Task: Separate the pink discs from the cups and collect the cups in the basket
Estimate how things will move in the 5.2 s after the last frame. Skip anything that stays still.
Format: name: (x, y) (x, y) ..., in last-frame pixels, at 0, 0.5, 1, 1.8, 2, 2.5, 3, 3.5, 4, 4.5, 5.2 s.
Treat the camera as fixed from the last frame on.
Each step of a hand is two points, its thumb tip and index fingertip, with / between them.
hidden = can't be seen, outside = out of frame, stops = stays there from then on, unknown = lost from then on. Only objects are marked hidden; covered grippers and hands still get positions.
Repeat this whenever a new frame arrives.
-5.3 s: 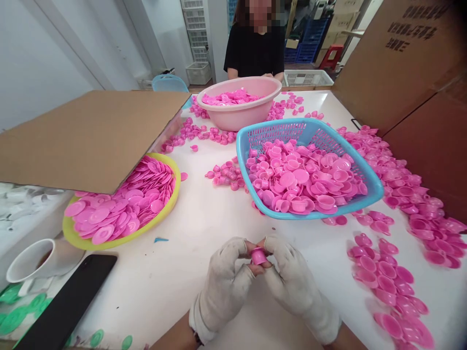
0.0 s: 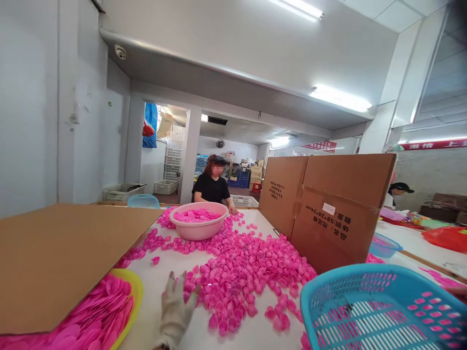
left hand: (198, 288)/(189, 275) (232, 298)/(225, 289) (262, 342)/(258, 315) outside outside outside outside outside outside outside outside

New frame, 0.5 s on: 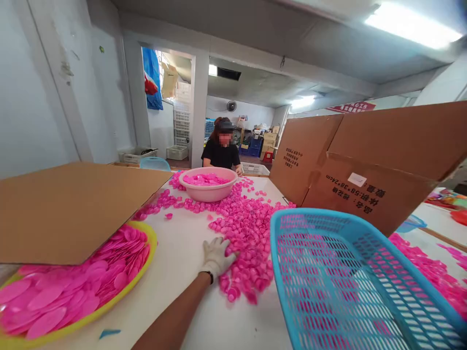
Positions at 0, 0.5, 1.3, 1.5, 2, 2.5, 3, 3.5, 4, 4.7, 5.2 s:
left hand: (237, 252)/(232, 244) (263, 288)/(261, 268) (255, 317)/(259, 299) outside/(256, 314) (232, 330)/(239, 325) (193, 329)/(202, 331) (226, 322)/(252, 332) outside/(245, 345) outside outside outside

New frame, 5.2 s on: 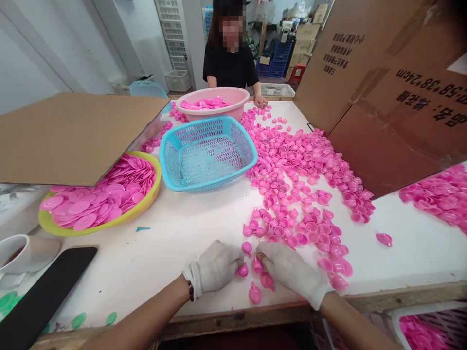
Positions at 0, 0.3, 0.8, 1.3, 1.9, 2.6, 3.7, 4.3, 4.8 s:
left hand: (238, 263)/(238, 272) (244, 242)/(243, 243) (238, 241)/(243, 234) (247, 227)/(247, 234) (259, 231)/(263, 238) (268, 241)/(265, 231) (256, 232)/(255, 236) (252, 216)/(254, 215) (241, 216)/(247, 216)
right hand: (267, 257)/(262, 266) (272, 247)/(261, 236) (261, 233)/(254, 235) (294, 275)/(286, 280) (288, 255)/(278, 248) (285, 243)/(275, 239) (278, 233)/(268, 226) (272, 222)/(262, 216) (261, 227)/(258, 226)

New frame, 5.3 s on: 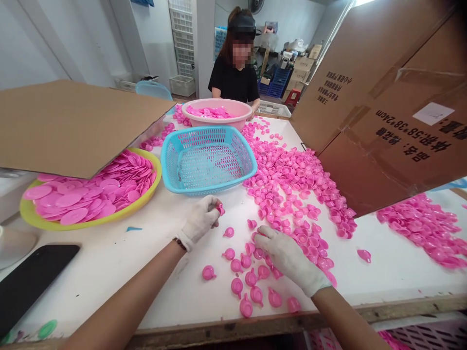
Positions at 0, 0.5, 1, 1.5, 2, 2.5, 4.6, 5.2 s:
handful of pink discs: hidden hidden hidden hidden hidden hidden (117, 183) (174, 249)
left hand: (219, 212)/(223, 209) (219, 245)/(223, 241) (243, 243)/(247, 247) (254, 225)/(257, 224) (234, 222)/(240, 221) (265, 227)/(263, 230) (125, 186)/(129, 181) (176, 241)/(176, 242)

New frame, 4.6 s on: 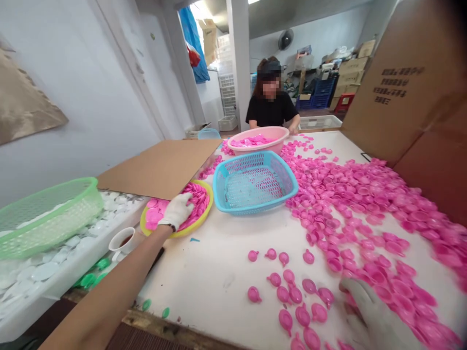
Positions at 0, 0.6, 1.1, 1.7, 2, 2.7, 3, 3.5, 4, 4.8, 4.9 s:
handful of pink discs: (187, 201) (223, 260) (212, 263) stops
pink toy cup: (271, 254) (271, 254) (271, 254) (252, 255) (256, 252) (256, 262) (257, 264) (259, 264) (259, 221) (226, 195) (226, 195)
pink disc: hidden hidden hidden (265, 247) (259, 251) (258, 262) (259, 266) (260, 265) (260, 222) (226, 195) (226, 195)
pink disc: hidden hidden hidden hidden hidden hidden hidden hidden (220, 235) (271, 235) (276, 237)
left hand: (192, 204)/(194, 200) (225, 252)/(225, 253) (237, 258)/(236, 256) (249, 244)/(252, 248) (255, 238)/(257, 243) (255, 248)/(252, 251) (254, 249)/(251, 251) (252, 257)/(251, 252) (218, 233)/(220, 236) (255, 239)/(264, 239) (260, 241)/(265, 237)
right hand: (356, 311)/(335, 288) (322, 282)/(307, 276) (293, 263)/(278, 256) (270, 244)/(269, 251) (271, 253)/(258, 251) (258, 257)/(255, 251) (258, 255)/(256, 254) (256, 251)/(253, 249) (254, 226)/(253, 220) (269, 233)/(268, 232) (276, 236)/(276, 237)

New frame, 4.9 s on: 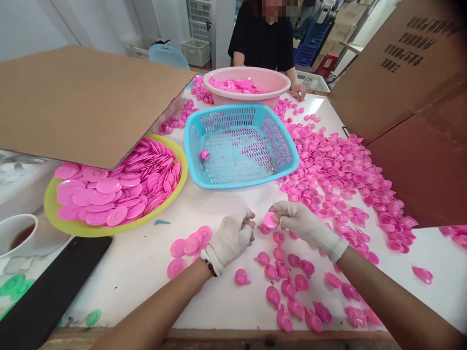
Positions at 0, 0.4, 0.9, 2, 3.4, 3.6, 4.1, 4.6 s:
pink disc: (270, 220) (265, 229) (265, 226) (234, 165) stops
pink toy cup with saucer: hidden hidden hidden (262, 258) (257, 237) (255, 240) (240, 171) (240, 171)
pink toy cup: (242, 277) (242, 277) (242, 277) (242, 277) (242, 277) (242, 277) (242, 266) (252, 242)
pink disc: hidden hidden hidden hidden hidden hidden (207, 234) (250, 239)
left hand: (252, 226)/(257, 219) (265, 232)/(262, 230) (261, 233)/(261, 228) (207, 226)/(209, 228) (255, 242)/(254, 230) (239, 234)/(243, 226) (204, 233)/(210, 231) (249, 244)/(248, 241)
right hand: (273, 221)/(272, 221) (266, 230)/(262, 229) (262, 227)/(263, 227) (274, 253)/(268, 258) (257, 238)/(255, 233) (261, 239)/(257, 235) (253, 270)/(245, 274) (254, 243)/(251, 241)

